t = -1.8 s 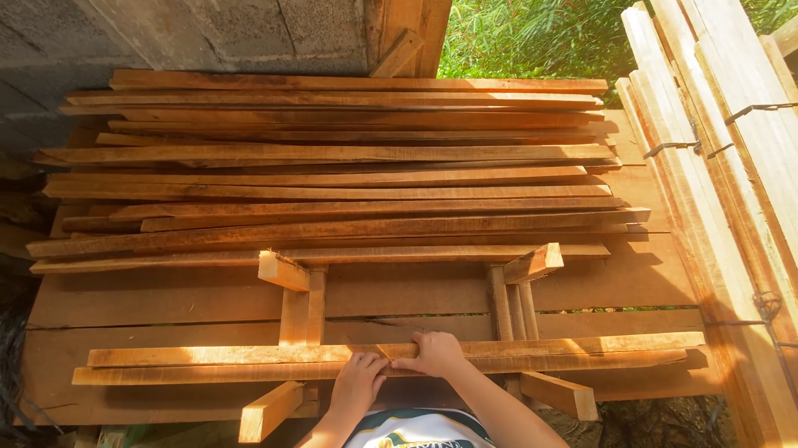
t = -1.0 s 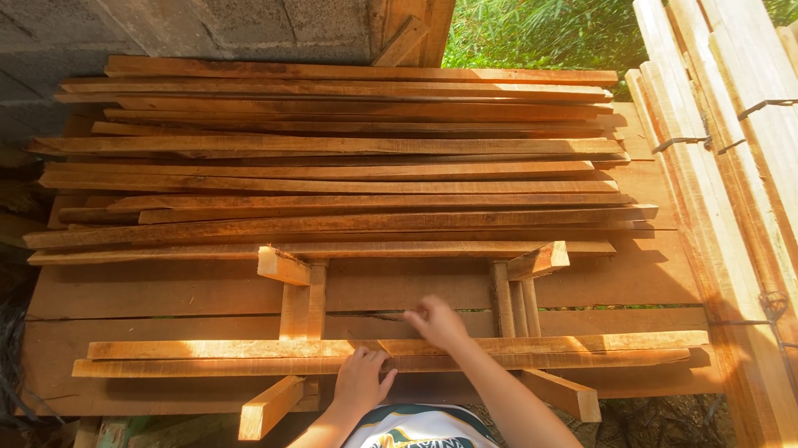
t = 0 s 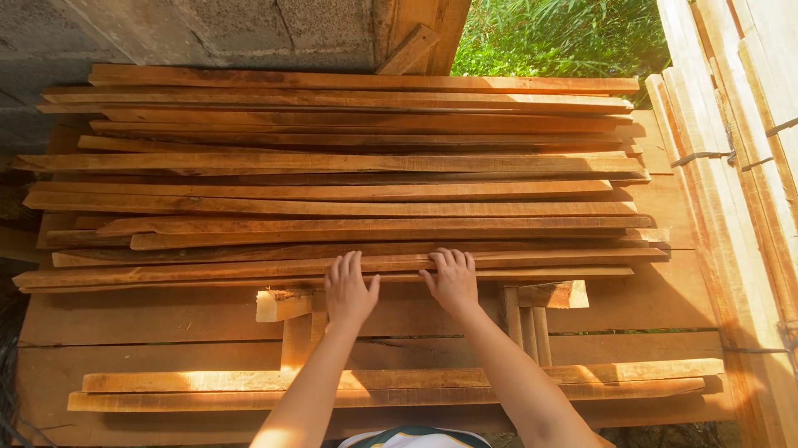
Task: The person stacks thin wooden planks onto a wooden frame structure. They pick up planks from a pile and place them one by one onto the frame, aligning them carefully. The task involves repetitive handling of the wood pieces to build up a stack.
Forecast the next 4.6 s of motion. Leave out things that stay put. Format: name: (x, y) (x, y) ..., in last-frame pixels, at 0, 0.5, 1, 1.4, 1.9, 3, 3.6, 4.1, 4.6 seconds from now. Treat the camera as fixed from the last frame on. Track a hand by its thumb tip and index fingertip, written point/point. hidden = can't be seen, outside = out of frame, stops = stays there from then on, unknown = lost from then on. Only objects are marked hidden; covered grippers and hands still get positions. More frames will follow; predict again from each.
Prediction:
long thin wooden plank: (347, 265) (380, 277) (377, 298) (412, 361) (383, 356) (388, 384) (387, 384) (388, 385) (390, 391)
left hand: (376, 277)/(359, 254) (361, 279)/(355, 260) (359, 285)/(353, 270) (386, 341)/(371, 320) (393, 342)/(386, 325) (390, 410)/(396, 387) (382, 413)/(396, 386) (390, 411)/(397, 389) (393, 414)/(398, 392)
right hand: (422, 271)/(431, 255) (439, 280)/(444, 268) (474, 289)/(479, 271) (459, 339)/(471, 307) (414, 351)/(427, 325) (410, 372)/(418, 355) (406, 381)/(421, 355) (408, 379)/(421, 354) (402, 375)/(427, 365)

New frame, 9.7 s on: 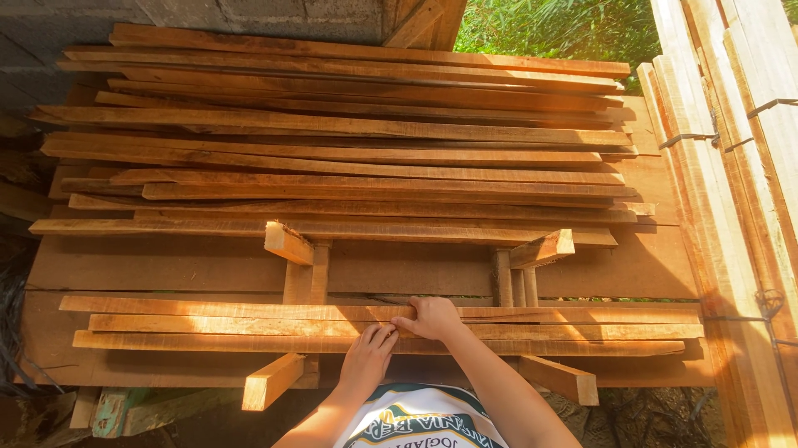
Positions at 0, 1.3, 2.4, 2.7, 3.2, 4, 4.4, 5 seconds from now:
thin wooden plank with tapered end: (379, 346) (379, 338) (387, 319) (384, 319) (385, 323) (379, 331) stops
thin straight wooden plank: (395, 330) (396, 322) (399, 306) stops
long thin wooden plank: (380, 314) (380, 305) (382, 319) (387, 353) (387, 358) (385, 348) stops
left hand: (389, 351)/(394, 331) (391, 344)/(396, 324) (379, 339)/(372, 307) (377, 364)/(375, 343) (378, 368)/(380, 346) (383, 358)/(375, 320) stops
right hand: (394, 318)/(418, 315) (397, 312)/(420, 307) (399, 336)/(419, 323) (411, 367)/(417, 344) (411, 344)/(414, 331) (407, 330)/(416, 326) (406, 338)/(415, 332) (407, 334)/(417, 323)

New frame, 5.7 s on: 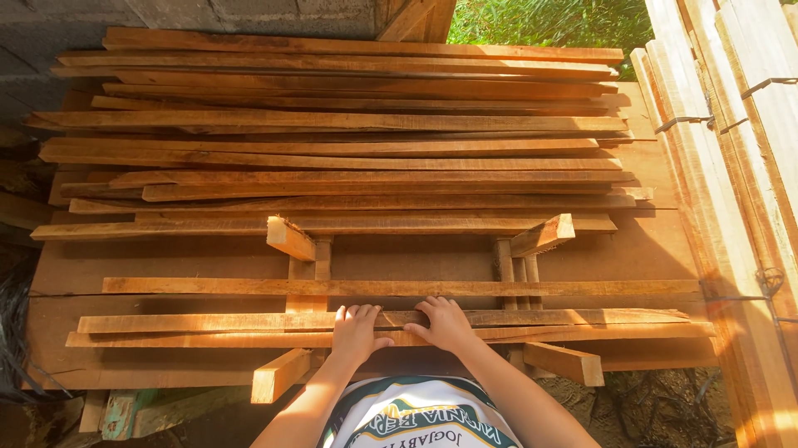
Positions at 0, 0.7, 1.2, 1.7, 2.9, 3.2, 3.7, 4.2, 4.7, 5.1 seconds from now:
thin wooden plank with tapered end: (383, 320) (382, 321) (397, 279) (389, 266) (393, 266) (393, 266) (393, 266) (393, 266) (392, 264) (389, 299)
thin straight wooden plank: (400, 287) (400, 287) (400, 287) (404, 313) (399, 312) (396, 316) (401, 312) (397, 318) stops
left hand: (391, 343)/(378, 309) (391, 342)/(386, 320) (405, 330)/(392, 294) (398, 340)/(387, 305) (397, 338)/(383, 303) (397, 341)/(380, 309) (402, 343)/(383, 300) (399, 340)/(380, 312) (399, 337)/(393, 309) (397, 340)/(370, 286)
right hand: (405, 327)/(417, 311) (401, 330)/(426, 315) (408, 292)/(425, 274) (406, 275)/(419, 261) (404, 324)/(415, 303) (407, 321)/(419, 311) (409, 324)/(421, 306) (405, 319)/(421, 316) (404, 274)/(417, 250) (406, 302)/(417, 291)

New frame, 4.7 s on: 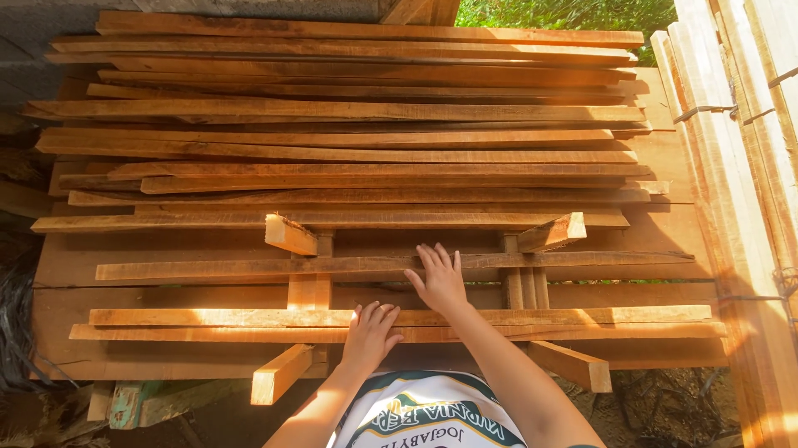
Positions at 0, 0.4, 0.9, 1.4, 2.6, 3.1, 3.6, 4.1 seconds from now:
thin wooden plank with tapered end: (394, 263) (391, 298) (393, 298) (394, 301) (396, 300) (396, 300) (396, 300) (402, 308)
thin straight wooden plank: (400, 317) (394, 316) (396, 318) (396, 318) (398, 317) (392, 310) (403, 315) (403, 275)
long thin wooden plank: (397, 333) (397, 333) (397, 333) (397, 333) (359, 335) (377, 325) (377, 321) (395, 270)
left hand: (401, 336)/(396, 307) (399, 337)/(372, 283) (403, 338)/(363, 288) (400, 338)/(370, 294) (365, 342)/(376, 322) (359, 319)/(368, 304) (373, 338)/(376, 313) (399, 299)/(403, 288)
right hand: (407, 272)/(420, 248) (408, 301)/(420, 289) (406, 308)/(423, 294) (402, 305)/(418, 294) (436, 345)/(427, 319) (438, 327)/(427, 305) (450, 330)/(449, 315) (444, 282)/(437, 264)

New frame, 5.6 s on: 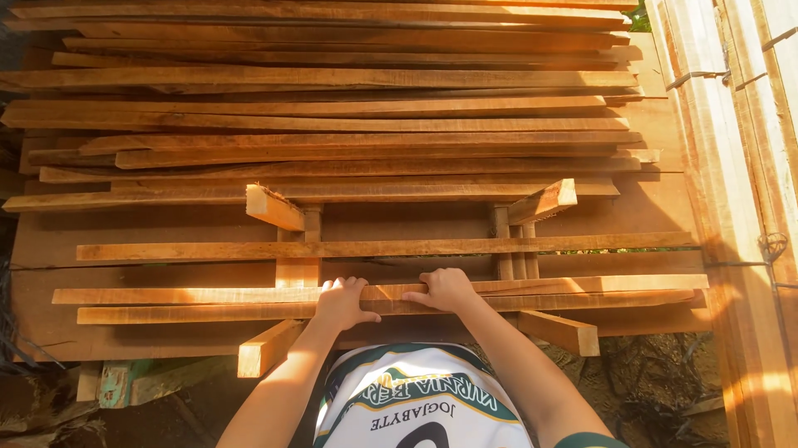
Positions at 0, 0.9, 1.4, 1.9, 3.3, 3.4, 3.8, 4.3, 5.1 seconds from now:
thin straight wooden plank: (385, 248) (386, 280) (386, 278) (397, 277) (384, 271) (394, 266) (389, 273) (396, 277) (389, 275)
left hand: (378, 318)/(362, 285) (381, 324)/(366, 271) (370, 321)/(373, 291) (367, 320)/(371, 291) (367, 321)/(355, 277) (370, 318)/(354, 275) (372, 320)/(353, 279) (377, 320)/(351, 279) (361, 157)/(354, 143)
right hand: (404, 296)/(426, 284) (402, 284)/(417, 273) (393, 294)/(416, 272) (410, 281)/(431, 271) (404, 279)/(415, 261) (406, 275)/(416, 257) (408, 279)/(417, 265) (401, 281)/(414, 268) (413, 156)/(427, 134)

